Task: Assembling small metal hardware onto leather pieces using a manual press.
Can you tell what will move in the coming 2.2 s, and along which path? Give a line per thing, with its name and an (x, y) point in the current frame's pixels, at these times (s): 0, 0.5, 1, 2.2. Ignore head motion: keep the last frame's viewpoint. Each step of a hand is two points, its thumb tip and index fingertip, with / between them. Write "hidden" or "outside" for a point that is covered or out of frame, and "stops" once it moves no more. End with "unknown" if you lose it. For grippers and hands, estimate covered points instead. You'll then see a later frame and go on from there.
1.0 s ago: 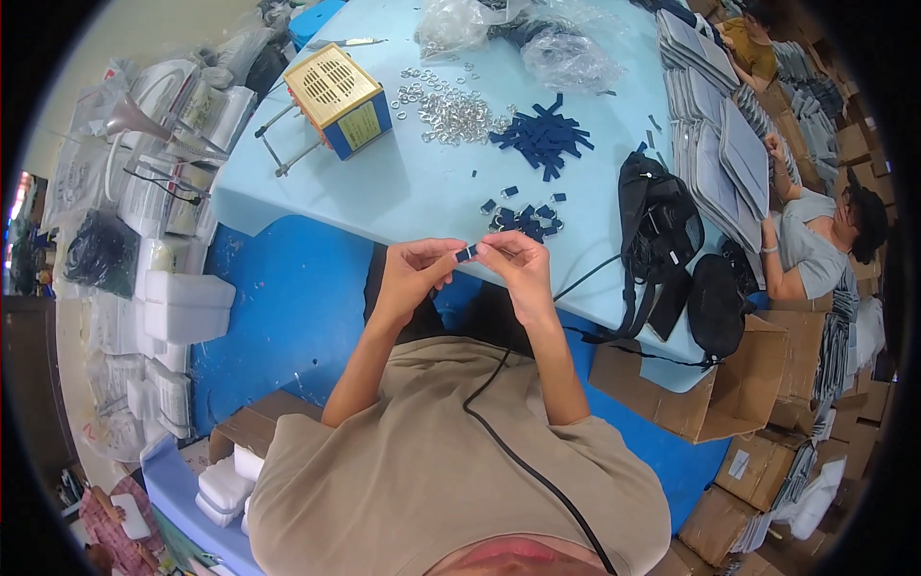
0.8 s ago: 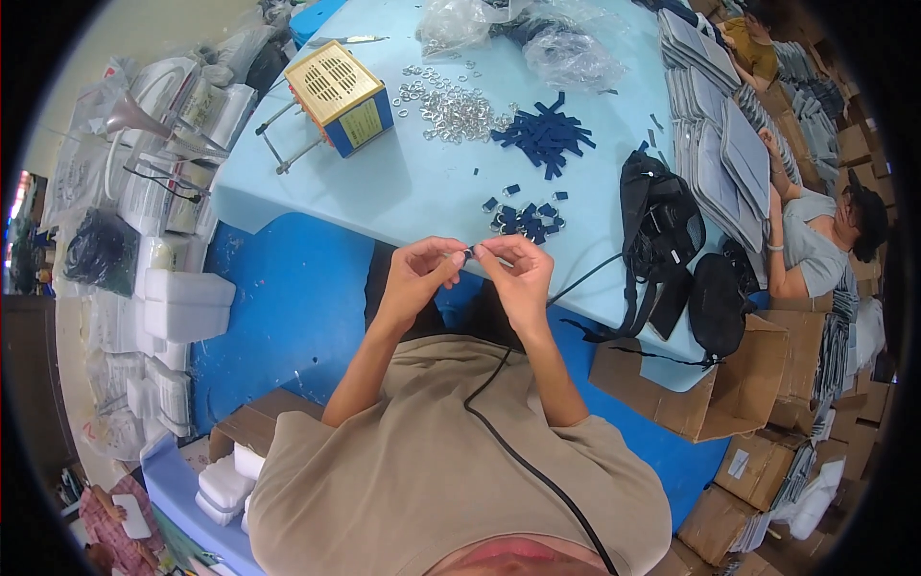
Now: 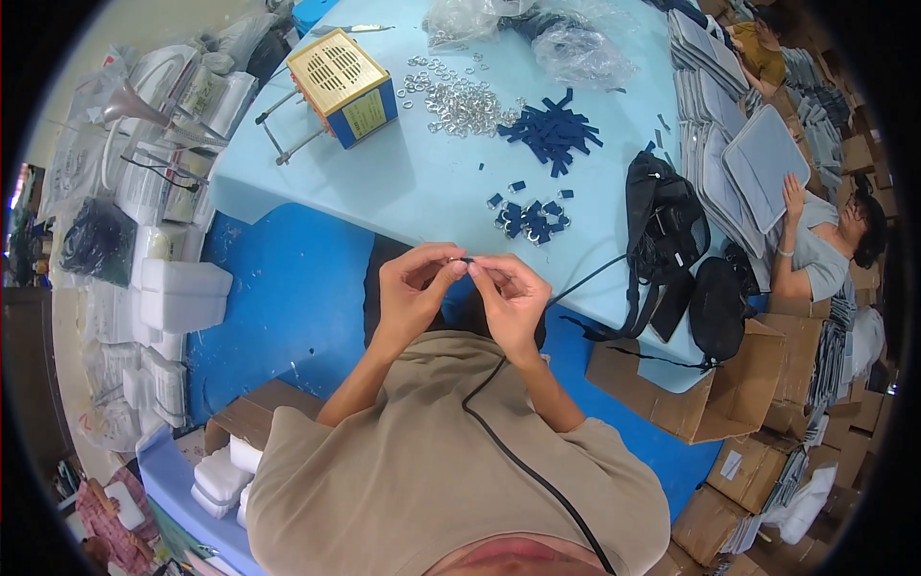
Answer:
small navy strap with metal ring: (465, 261) (361, 201) (268, 152) (261, 164)
left hand: (459, 265)/(460, 252) (355, 205)/(351, 198) (265, 154)/(255, 154) (266, 156)/(252, 157)
right hand: (474, 269)/(477, 260) (465, 258)/(467, 252) (456, 267)/(455, 263) (451, 271)/(450, 267)

